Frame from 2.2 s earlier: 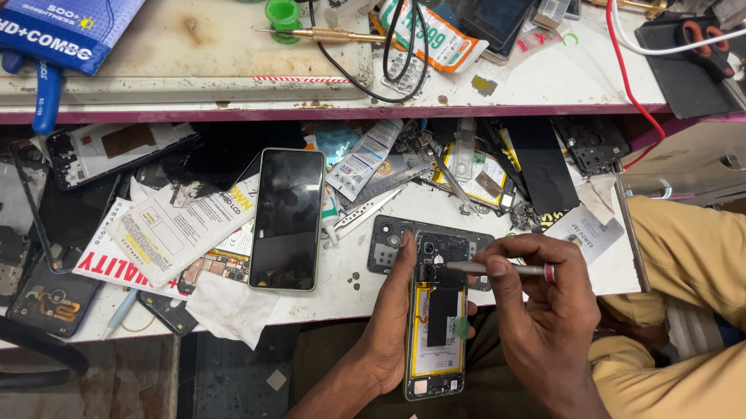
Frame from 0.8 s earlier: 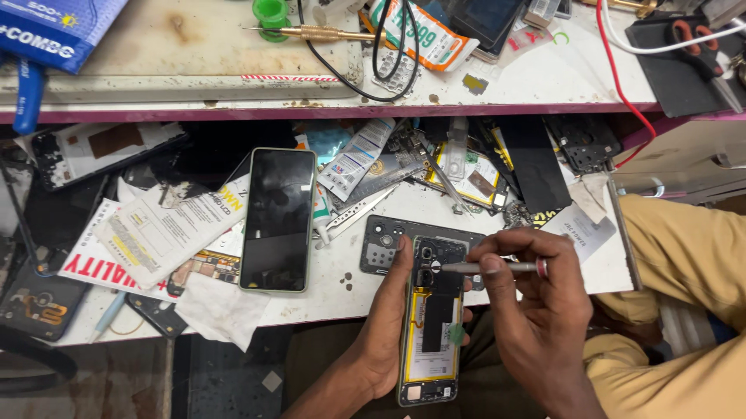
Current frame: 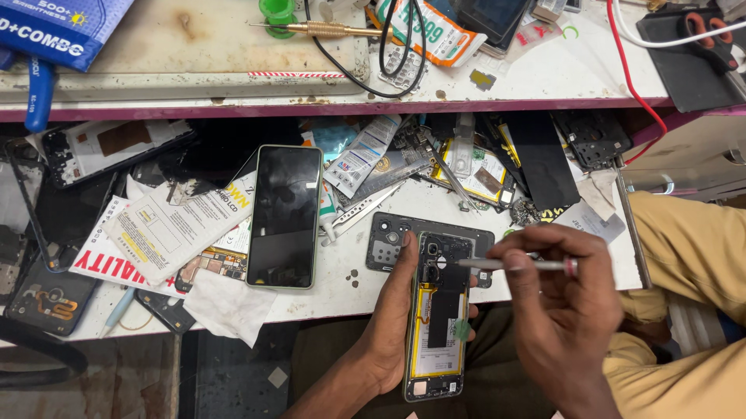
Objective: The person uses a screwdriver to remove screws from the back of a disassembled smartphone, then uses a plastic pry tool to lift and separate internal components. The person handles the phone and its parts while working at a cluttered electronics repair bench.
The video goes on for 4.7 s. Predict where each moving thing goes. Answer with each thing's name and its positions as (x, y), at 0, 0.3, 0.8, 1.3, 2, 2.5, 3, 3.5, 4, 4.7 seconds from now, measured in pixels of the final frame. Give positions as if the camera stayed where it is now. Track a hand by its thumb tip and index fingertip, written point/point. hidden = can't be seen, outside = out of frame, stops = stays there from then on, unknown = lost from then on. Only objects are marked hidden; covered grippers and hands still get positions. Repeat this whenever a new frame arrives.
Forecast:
opened smartphone with exposed battery: (438, 317) (439, 315) (482, 268) (502, 241) (483, 256) (488, 251) (508, 244) (446, 302) (393, 303) (370, 302)
silver precision screwdriver with red ring: (513, 264) (552, 257) hidden hidden hidden hidden hidden hidden (565, 229) (547, 230)
left hand: (400, 237)/(469, 274) (390, 239)/(468, 263) (397, 211)/(451, 213) (418, 194)/(467, 167) (422, 207)/(471, 180) (423, 208)/(466, 188) (421, 201)/(457, 192) (383, 248)/(407, 234) (340, 244)/(369, 242) (317, 250)/(340, 248)
right hand: (513, 255)/(532, 236) (548, 258)/(539, 255) (479, 310)/(481, 280) (528, 288)/(512, 228) (511, 309)/(475, 247) (522, 303)/(494, 246) (518, 291)/(517, 236) (490, 309)/(482, 289) (589, 201)/(588, 206) (555, 216)/(571, 202)

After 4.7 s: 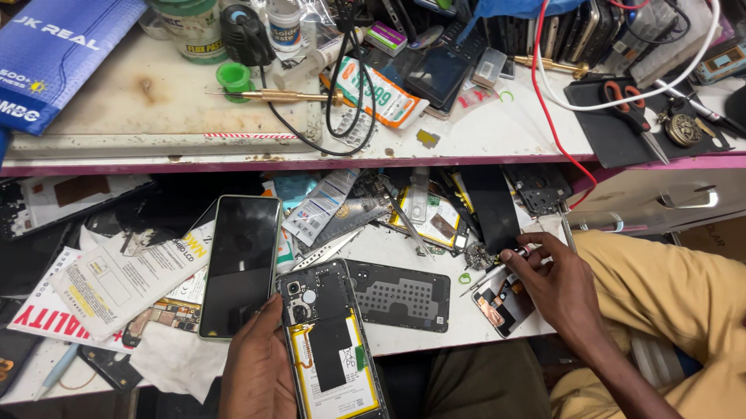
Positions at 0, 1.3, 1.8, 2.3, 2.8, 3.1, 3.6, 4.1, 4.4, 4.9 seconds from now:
opened smartphone with exposed battery: (330, 347) (384, 348) (381, 358) (376, 366) (378, 364) (385, 362) (386, 360) (396, 354) (405, 351) (386, 365)
silver precision screwdriver with red ring: (499, 269) (479, 270) stops
small flat gray pry tool: hidden (365, 305) (365, 314) (375, 316) (380, 315) (380, 314) (383, 310) (424, 294) (454, 281) (434, 326)
left hand: (277, 297)/(301, 293) (349, 318)/(367, 289) (358, 327)/(370, 299) (363, 322)/(375, 307) (369, 325)/(380, 310) (375, 329)/(382, 305) (377, 325)/(389, 305) (378, 315)/(386, 302) (380, 314)/(391, 295) (395, 336)/(375, 303)
right hand: (504, 255)/(519, 242) (382, 315)/(377, 298) (380, 317)/(375, 305) (392, 317)/(382, 307) (396, 315)/(386, 305) (394, 317)/(385, 304) (397, 310)/(390, 296) (434, 295)/(427, 279) (459, 290)/(459, 268) (444, 337)/(447, 315)

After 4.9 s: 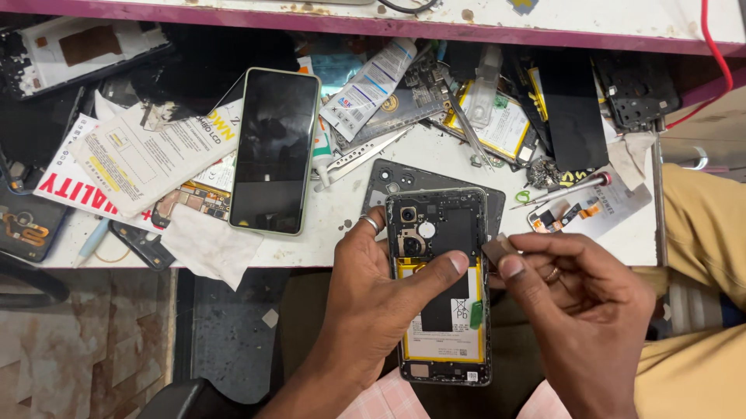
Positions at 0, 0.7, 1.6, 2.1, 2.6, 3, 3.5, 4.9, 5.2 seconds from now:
small flat gray pry tool: (498, 250) (477, 257) (476, 254) (477, 261) (476, 255) (477, 254) (475, 257) (473, 261) (471, 264)
right hand: (511, 264)/(517, 240) (495, 271)/(503, 247) (499, 264)/(490, 244) (488, 272)/(501, 252) (490, 270)/(492, 250) (497, 265)/(493, 245) (493, 268)/(490, 246) (497, 266)/(483, 255) (495, 270)/(481, 259)

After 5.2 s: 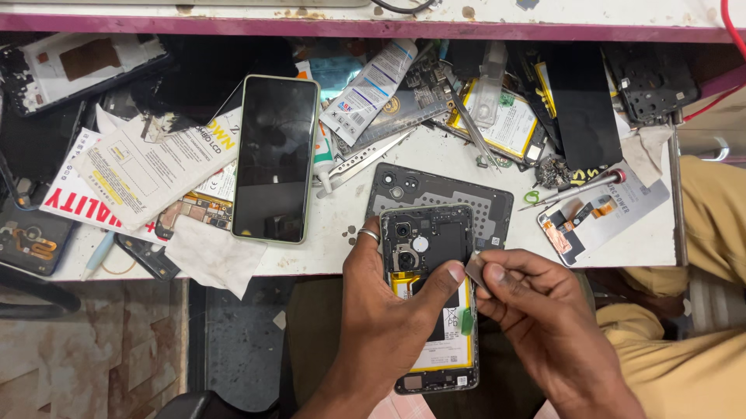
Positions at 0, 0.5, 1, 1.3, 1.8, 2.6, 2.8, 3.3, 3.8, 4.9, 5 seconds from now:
opened smartphone with exposed battery: (429, 300) (433, 313) (424, 318) (417, 318) (419, 319) (418, 318) (415, 316) (415, 315) (417, 319) (418, 308) (418, 308)
small flat gray pry tool: (476, 268) (491, 244) (480, 249) (476, 255) (480, 254) (474, 251) (470, 251) (471, 251) (474, 256) hidden hidden
left hand: (459, 266)/(433, 223) (461, 267)/(447, 243) (451, 258)/(442, 247) (453, 256)/(442, 245) (455, 260)/(442, 246) (457, 262)/(443, 242) (448, 253)/(436, 237) (452, 259)/(441, 240) (458, 259)/(447, 245) (442, 249)/(436, 240) (441, 250)/(437, 238)
right hand: (500, 274)/(485, 263) (507, 256)/(510, 234) (494, 259)/(505, 240) (489, 267)/(501, 248) (502, 263)/(493, 245) (491, 260)/(490, 242) (481, 265)/(489, 246) (489, 263)/(484, 249) (484, 272)/(494, 247) (471, 235)/(462, 231) (458, 239)/(457, 242)

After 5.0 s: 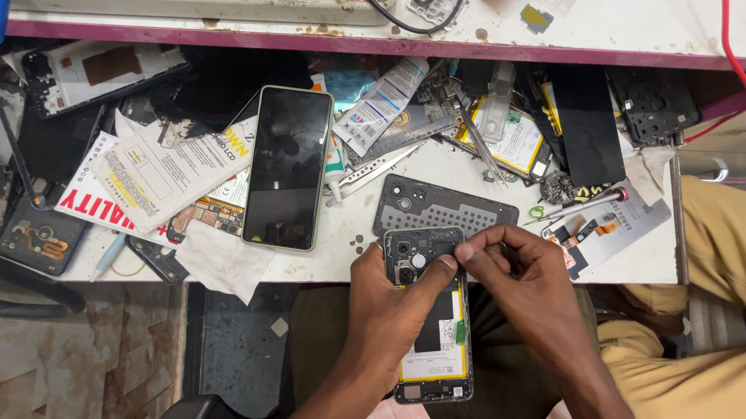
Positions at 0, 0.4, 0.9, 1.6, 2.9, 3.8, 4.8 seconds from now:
opened smartphone with exposed battery: (428, 315) (412, 313) (408, 315) (417, 325) (422, 324) (421, 319) (419, 325)
small flat gray pry tool: hidden hidden hidden (456, 246) (476, 252) (482, 258) hidden
left hand: (451, 259)/(447, 247) (432, 254)/(420, 248) (428, 254)/(419, 249) (443, 258)/(436, 257) (461, 260)/(452, 255) (470, 267)/(458, 255) (453, 264)/(449, 250)
right hand: (466, 250)/(464, 252) (470, 241)/(467, 244) (481, 228)/(488, 205) (471, 256)/(469, 234) (493, 258)/(486, 241) (497, 264)/(487, 251) (470, 261)/(472, 234)

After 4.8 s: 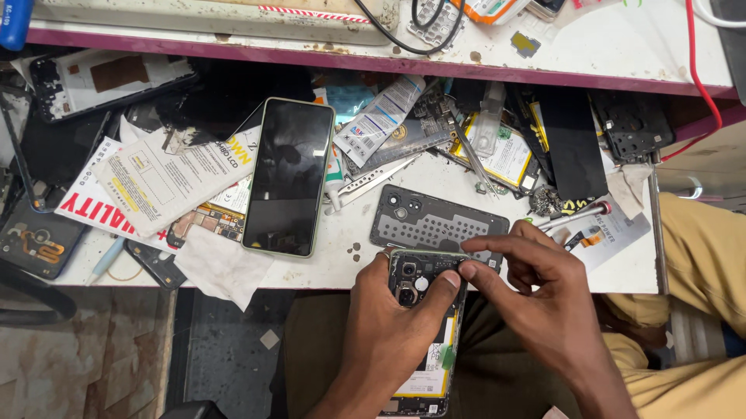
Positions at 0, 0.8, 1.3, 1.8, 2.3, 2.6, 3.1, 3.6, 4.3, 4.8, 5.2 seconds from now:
opened smartphone with exposed battery: (421, 334) (411, 333) (428, 324) (428, 325) (432, 324) (436, 326) (435, 320) (432, 316) (443, 321) (439, 318) (432, 305)
small flat gray pry tool: hidden hidden (472, 279) (464, 282) (470, 283) (475, 287) (475, 285) (473, 285) (485, 282) (479, 283) (470, 263)
left hand: (454, 274)/(449, 261) (429, 268)/(420, 269) (445, 289)/(431, 268) (449, 290)/(437, 267) (458, 292)/(442, 263) (468, 292)/(448, 260) (464, 290)/(447, 258) (463, 290)/(443, 258) (472, 293)/(453, 261) (472, 293)/(452, 262) (465, 272)/(438, 244)
right hand: (469, 272)/(471, 246) (482, 234)/(479, 223) (486, 290)/(484, 269) (477, 295)/(477, 273) (488, 295)/(481, 276) (493, 292)/(483, 280) (489, 298)/(492, 278) (486, 301)/(491, 283) (501, 291)/(492, 278) (495, 294)/(488, 276) (485, 272)/(481, 258)

